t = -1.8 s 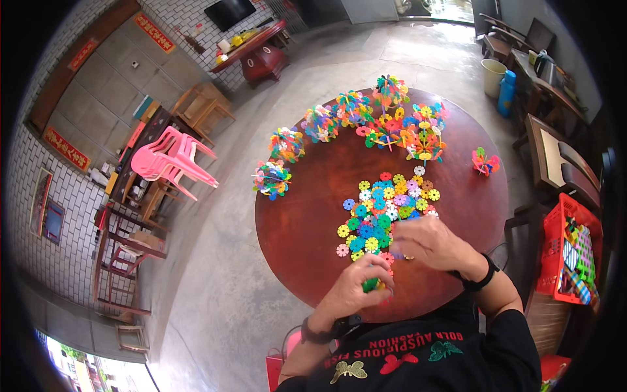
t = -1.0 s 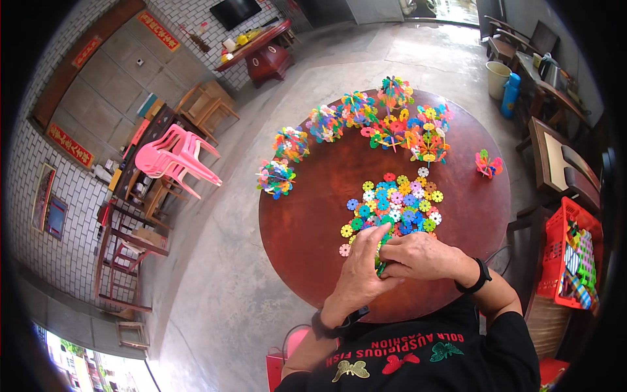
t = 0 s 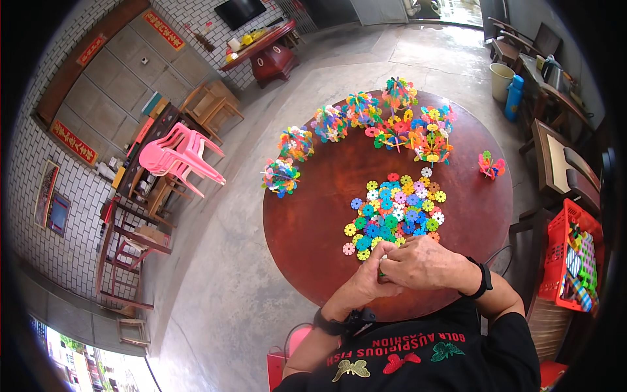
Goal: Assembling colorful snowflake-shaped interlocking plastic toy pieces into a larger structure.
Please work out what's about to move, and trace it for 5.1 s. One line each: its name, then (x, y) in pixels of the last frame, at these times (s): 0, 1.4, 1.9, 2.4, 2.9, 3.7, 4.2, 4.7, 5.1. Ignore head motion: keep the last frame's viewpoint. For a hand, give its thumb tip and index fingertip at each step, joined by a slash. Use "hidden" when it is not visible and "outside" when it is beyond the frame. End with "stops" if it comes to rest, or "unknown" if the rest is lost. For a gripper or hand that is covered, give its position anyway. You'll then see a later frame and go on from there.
small partial snowflake-piece assembly: (383, 269) (389, 263) (386, 268) (379, 284) (379, 286) (381, 267) (389, 258) (398, 274) (392, 280)
left hand: (402, 285)/(399, 250) (398, 271)/(392, 239) (398, 273)/(386, 236) (394, 287)/(397, 284) (386, 287)/(394, 275) (392, 271)/(379, 229) (402, 266)/(387, 221) (414, 277)/(404, 249) (410, 283)/(404, 260)
right hand: (394, 273)/(396, 266) (411, 210)/(420, 205) (391, 271)/(388, 257) (392, 278)/(390, 269) (399, 280)/(401, 273) (414, 209)/(419, 205) (391, 261)/(394, 254) (393, 265)/(403, 259) (395, 272)/(402, 268)

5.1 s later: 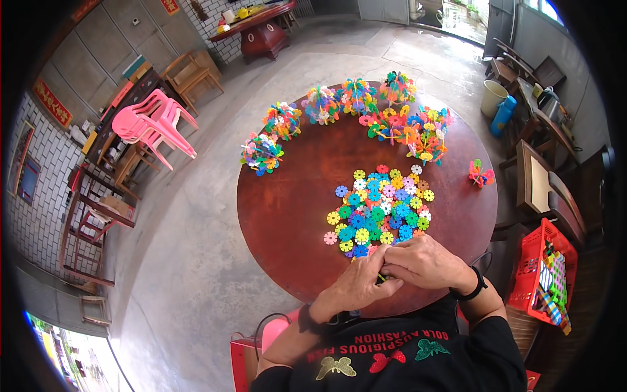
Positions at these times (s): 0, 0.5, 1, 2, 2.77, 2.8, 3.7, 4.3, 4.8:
small partial snowflake-piece assembly: (381, 275) (383, 267) (379, 261) (375, 265) (374, 275) (376, 275) (373, 256) (371, 261) hidden
left hand: (399, 280)/(391, 255) (398, 276)/(393, 251) (396, 273)/(380, 223) (390, 268)/(385, 225) (380, 273)/(392, 235) (378, 276)/(392, 238) (376, 261)/(366, 220) (382, 264)/(379, 238) (375, 268)/(379, 259)
right hand: (386, 268)/(393, 264) (398, 217)/(397, 212) (397, 204)/(404, 197) (385, 259)/(390, 254) (382, 260)/(378, 268) (382, 260)/(378, 270) (388, 237)/(394, 231) (379, 260)/(385, 253) (378, 266)/(384, 261)

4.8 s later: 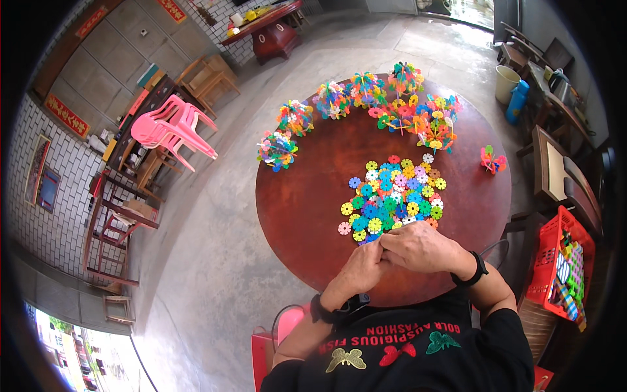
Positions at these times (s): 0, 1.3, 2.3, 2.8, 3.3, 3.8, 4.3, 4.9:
small partial snowflake-piece assembly: hidden (387, 238) (382, 268) (423, 206) (437, 201) (428, 212) (390, 236) (395, 264)
multicolored snowflake-piece ball: (277, 150) (277, 150) (277, 150) (275, 152) (292, 151) (298, 149) stops
left hand: (386, 257)/(391, 247) (396, 244)/(384, 205) (383, 279)/(388, 262) (253, 146)/(250, 152) (294, 155)/(276, 147) (304, 161)/(289, 154) (411, 254)/(407, 210) (417, 272)/(408, 238)
right hand: (387, 254)/(393, 249) (392, 236)/(393, 228) (389, 271)/(397, 264) (432, 205)/(447, 203) (447, 198)/(462, 196) (438, 212)/(455, 206) (402, 245)/(409, 235) (401, 277)/(411, 263)

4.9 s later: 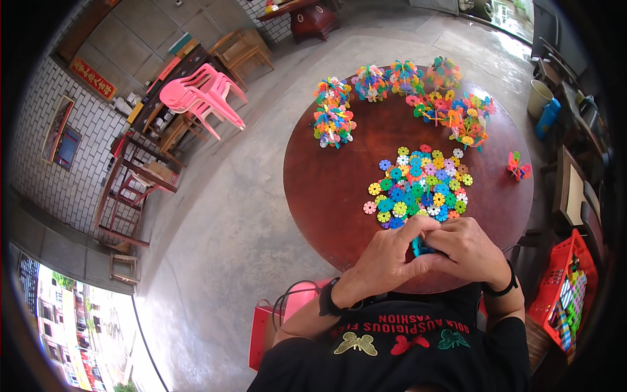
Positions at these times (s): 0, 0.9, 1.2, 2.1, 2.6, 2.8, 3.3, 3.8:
small partial snowflake-piece assembly: (420, 246) (425, 240) (416, 232) (403, 251) (414, 240) (403, 252) (396, 276) (409, 297)
left hand: (442, 256)/(436, 221) (444, 252)/(444, 219) (436, 245)/(425, 215) (393, 253)/(394, 237) (415, 251)/(407, 223) (415, 263)/(412, 245) (381, 294)/(375, 302) (376, 320)/(375, 305)
right hand: (424, 260)/(434, 247) (434, 264)/(446, 251) (422, 237)/(431, 231) (399, 257)/(398, 249) (413, 254)/(418, 245) (414, 270)/(423, 260) (402, 297)/(409, 282) (415, 308)/(423, 297)

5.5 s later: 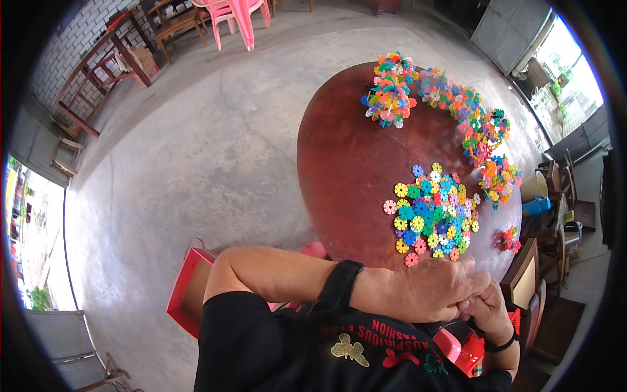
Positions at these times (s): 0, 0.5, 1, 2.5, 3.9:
small partial snowflake-piece assembly: hidden (487, 331) (467, 247) (444, 277) (442, 245)
yellow snowflake piece: hidden hidden hidden (437, 281) (442, 247)
left hand: (459, 306)/(470, 282) (470, 344)/(485, 343) (473, 243)/(476, 232) (442, 283)/(458, 264) (453, 261)/(453, 235)
right hand: (458, 303)/(455, 301) (467, 347)/(474, 336) (471, 253)/(465, 266) (451, 266)/(441, 273) (452, 243)/(450, 244)

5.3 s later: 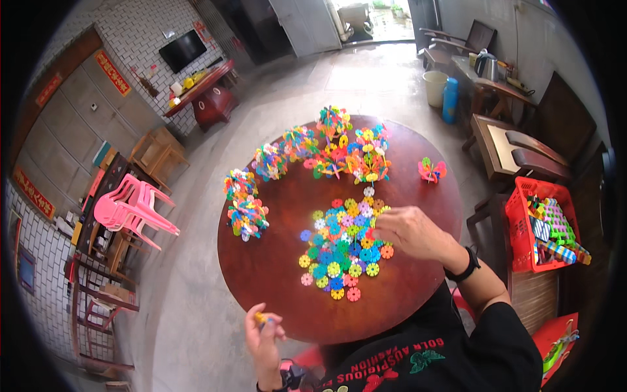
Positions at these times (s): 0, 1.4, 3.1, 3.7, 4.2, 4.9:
yellow snowflake piece: (261, 318) (403, 263) hidden hidden hidden hidden
dark blue snowflake piece: hidden hidden hidden (359, 329) (318, 267) hidden
green snowflake piece: hidden hidden (342, 237) (356, 234) (375, 229) (370, 245)
left hand: (267, 318)/(259, 305) (336, 322)/(327, 319) (338, 241)/(332, 233) (360, 329)/(357, 337) (318, 268)/(312, 263) (324, 247)/(321, 230)
right hand: (374, 234)/(384, 229) (399, 263)/(403, 253) (436, 194)/(446, 191) (387, 332)/(393, 323) (382, 229)/(383, 221) (365, 233)/(368, 219)

